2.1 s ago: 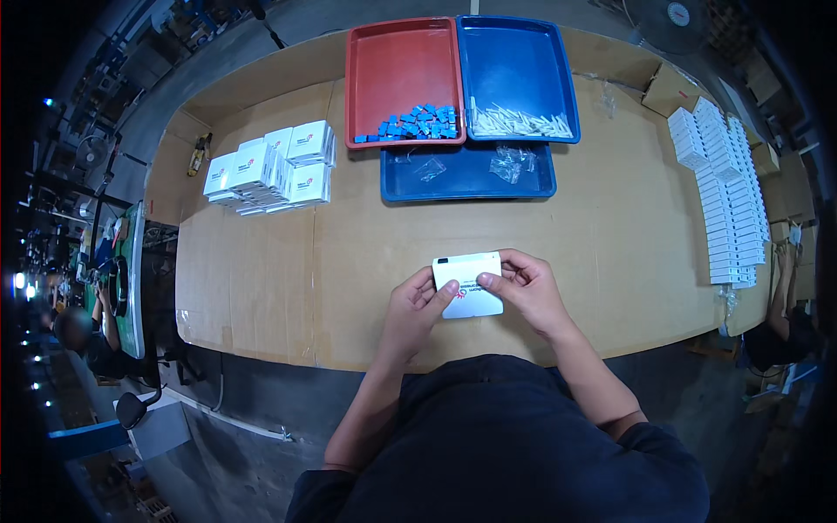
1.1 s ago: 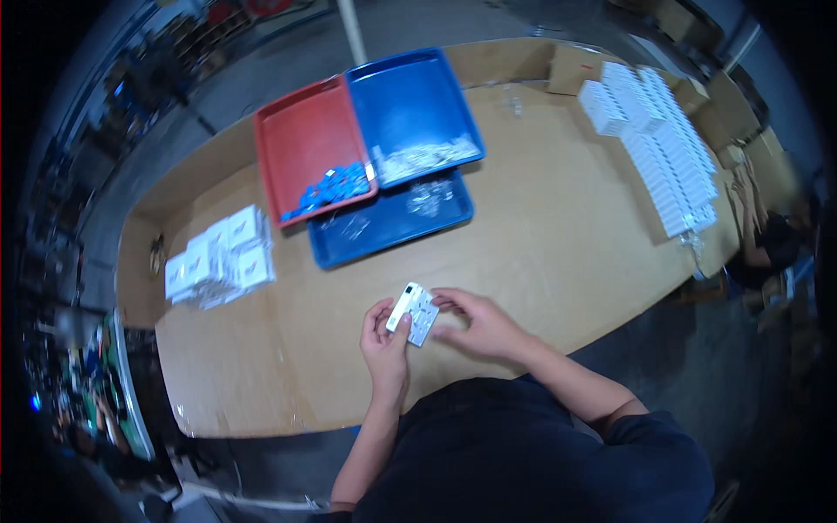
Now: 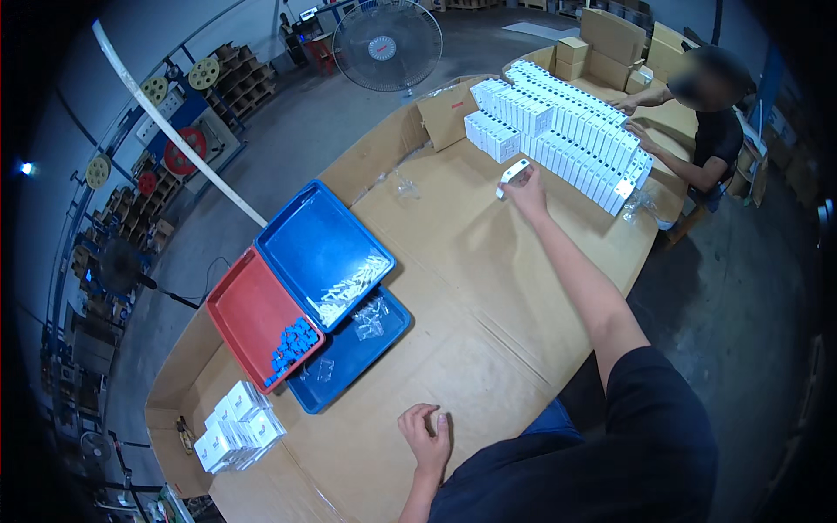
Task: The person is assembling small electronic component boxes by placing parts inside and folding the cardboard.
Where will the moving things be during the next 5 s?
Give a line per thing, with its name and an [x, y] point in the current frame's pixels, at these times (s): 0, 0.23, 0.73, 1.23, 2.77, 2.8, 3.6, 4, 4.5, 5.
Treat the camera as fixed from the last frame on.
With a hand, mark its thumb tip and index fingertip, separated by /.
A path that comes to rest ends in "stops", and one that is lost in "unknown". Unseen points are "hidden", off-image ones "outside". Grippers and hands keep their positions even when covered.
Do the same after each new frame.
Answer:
white square box with logo: [514, 177] [518, 156] [511, 149] stops
white square box base: hidden hidden hidden hidden hidden hidden [221, 418] [217, 414] [193, 398] [326, 440]
white square box lid with logo: hidden hidden hidden hidden hidden hidden [219, 417] [215, 413] [191, 396] [326, 439]
left hand: [443, 415]/[435, 412] [450, 416]/[434, 407] [455, 417]/[435, 405] [458, 419]/[436, 407] [360, 500]/[347, 500] [360, 501]/[347, 503] [372, 505]/[360, 507] [372, 505]/[363, 506] [369, 505]/[358, 506] [322, 482]/[336, 458]
right hand: [501, 187]/[526, 164] [504, 164]/[534, 148] [498, 157]/[524, 147] [495, 157]/[517, 154] [391, 364]/[405, 369] [370, 371]/[385, 375] [217, 408]/[221, 399] [215, 410]/[221, 401] [191, 384]/[187, 364] [320, 425]/[306, 406]

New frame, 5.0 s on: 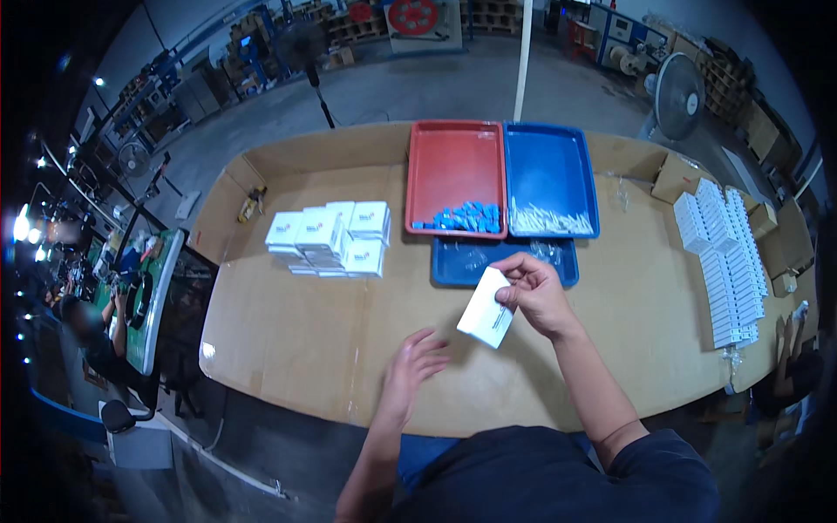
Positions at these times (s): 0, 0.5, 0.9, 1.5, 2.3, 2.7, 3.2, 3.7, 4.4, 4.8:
white square box base: [487, 309] [520, 346] [513, 346] [513, 349] [509, 354] [506, 356] [491, 345] [496, 347] [495, 350] [486, 358]
white square box lid with logo: [489, 309] [526, 346] [518, 345] [518, 349] [514, 354] [515, 355] [496, 344] [501, 346] [500, 349] [491, 357]
left hand: [406, 343]/[430, 334] [501, 328]/[525, 327] [495, 331]/[519, 327] [496, 333]/[518, 330] [494, 341]/[517, 339] [492, 341]/[514, 338] [488, 339]/[480, 317] [501, 352]/[484, 316] [515, 373]/[475, 322] [494, 376]/[474, 330]
right hand: [495, 293]/[493, 269] [513, 370]/[523, 315] [509, 373]/[512, 321] [510, 378]/[514, 327] [510, 383]/[510, 336] [513, 380]/[510, 334] [501, 367]/[500, 331] [510, 372]/[507, 339] [501, 363]/[494, 337] [491, 373]/[485, 344]

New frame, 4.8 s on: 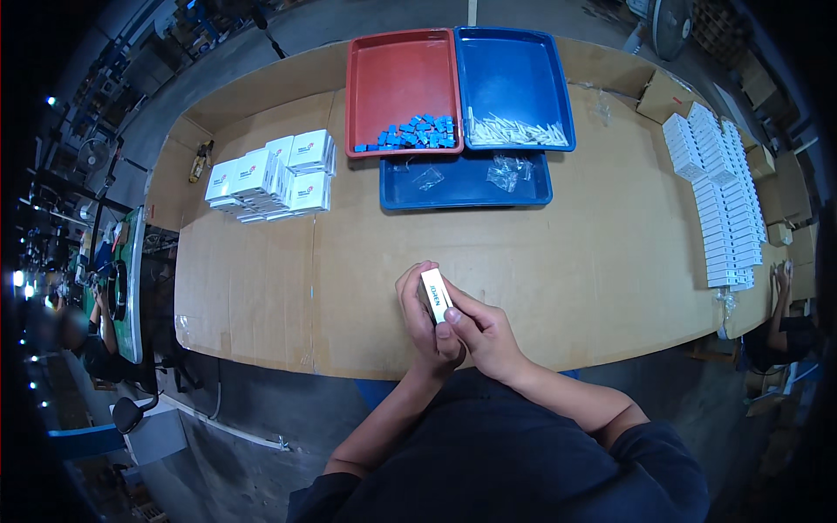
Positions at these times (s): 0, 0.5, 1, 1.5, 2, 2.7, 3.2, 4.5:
white square box base: [437, 297] [437, 311] [424, 287] [454, 303] [451, 304] [438, 283] [446, 286] [444, 291]
white square box lid with logo: [442, 295] [450, 304] [434, 288] [460, 302] [457, 302] [447, 283] [455, 286] [453, 290]
left hand: [443, 321]/[421, 264] [435, 332]/[426, 270] [419, 307]/[409, 250] [423, 279]/[467, 266] [421, 279]/[463, 269] [422, 277]/[435, 258] [442, 277]/[460, 275] [451, 298]/[434, 255]
right hand: [445, 314]/[438, 278] [453, 319]/[441, 283] [450, 314]/[450, 266] [454, 337]/[446, 273] [450, 340]/[447, 281] [463, 314]/[454, 271] [467, 310]/[463, 275] [468, 296]/[460, 273]

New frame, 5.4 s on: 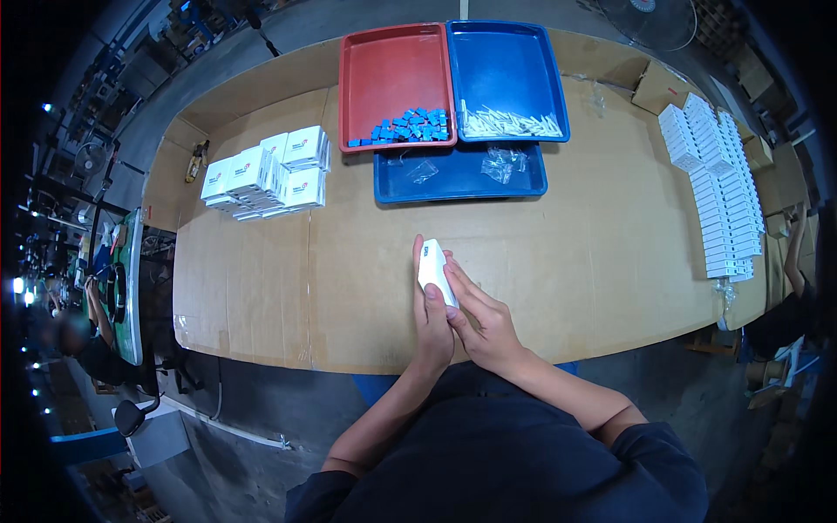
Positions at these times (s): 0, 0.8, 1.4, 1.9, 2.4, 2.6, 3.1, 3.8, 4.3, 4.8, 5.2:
white square box base: [434, 272] [444, 276] [443, 283] [438, 295] [437, 286] [455, 304] [456, 301] [446, 295] [445, 288] [440, 296] [439, 286]
white square box lid with logo: [439, 272] [454, 279] [448, 283] [452, 289] [442, 285] [461, 302] [463, 301] [451, 292] [450, 286] [453, 289] [444, 284]
left hand: [424, 283]/[421, 244] [445, 297]/[423, 241] [445, 305]/[431, 254] [428, 311]/[432, 261] [404, 279]/[432, 246] [418, 268]/[470, 264] [421, 271]/[469, 268] [407, 282]/[446, 255] [453, 309]/[428, 250] [434, 317]/[432, 261] [405, 282]/[435, 252]
right hand: [445, 312]/[444, 269] [468, 291]/[465, 253] [448, 300]/[446, 264] [450, 306]/[443, 269] [448, 326]/[449, 255] [452, 342]/[441, 274] [450, 341]/[446, 275] [452, 321]/[457, 255] [450, 297]/[447, 261] [450, 302]/[445, 266] [450, 317]/[458, 254]

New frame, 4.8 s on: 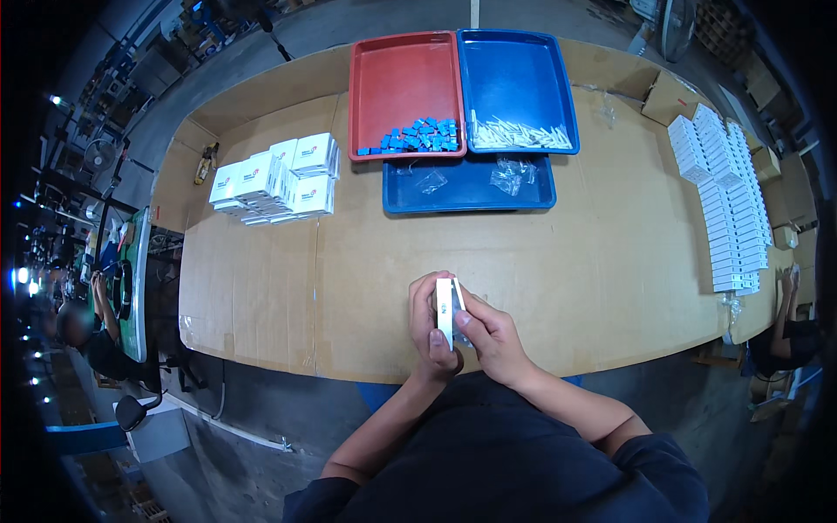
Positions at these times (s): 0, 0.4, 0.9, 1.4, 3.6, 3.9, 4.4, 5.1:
white square box base: [445, 310] [444, 299] [465, 325] [466, 320] [452, 282] stops
white square box lid with logo: [458, 303] [450, 298] [471, 328] [485, 320] [506, 276] stops
small clear plastic bag: hidden hidden hidden hidden [472, 265] [468, 283] [463, 290] [464, 297]
left hand: [438, 331]/[438, 274] [410, 294]/[441, 264] [439, 288]/[483, 292] [449, 287]/[486, 296] [453, 280]/[446, 264] [450, 276]/[458, 279] [442, 281]/[455, 283] [456, 290]/[458, 288]
right hand: [455, 316]/[450, 279] [455, 331]/[464, 268] [458, 355]/[455, 294] [466, 351]/[480, 283] [491, 264]/[490, 245] [487, 280]/[483, 263] [483, 290]/[475, 282] [481, 301]/[475, 294]

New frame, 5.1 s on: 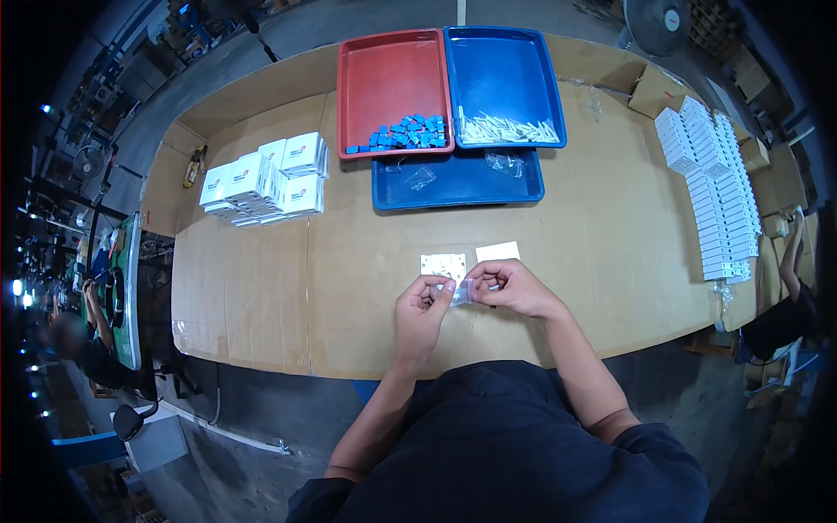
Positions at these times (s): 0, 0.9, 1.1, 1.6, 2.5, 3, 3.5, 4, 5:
small clear plastic bag: [456, 290] [456, 298] [454, 297] [463, 304] [459, 314] [452, 317] [454, 321] [450, 319] [455, 311]
small white plastic part: hidden hidden hidden hidden hidden hidden hidden [500, 126] [475, 257]
left hand: [448, 283]/[450, 281] [474, 305]/[462, 279] [470, 305]/[461, 281] [460, 295]/[477, 303] [449, 295]/[474, 302] [439, 299]/[466, 305] [440, 303]/[467, 308] [435, 302]/[463, 306] [441, 290]/[473, 292]
right hand: [474, 293]/[468, 287] [476, 289]/[466, 287] [476, 287]/[469, 285] [470, 284]/[456, 286] [499, 214]/[495, 222] [510, 139]/[501, 138] [510, 136]/[503, 138] [510, 135]/[504, 136] [481, 256]/[477, 245]

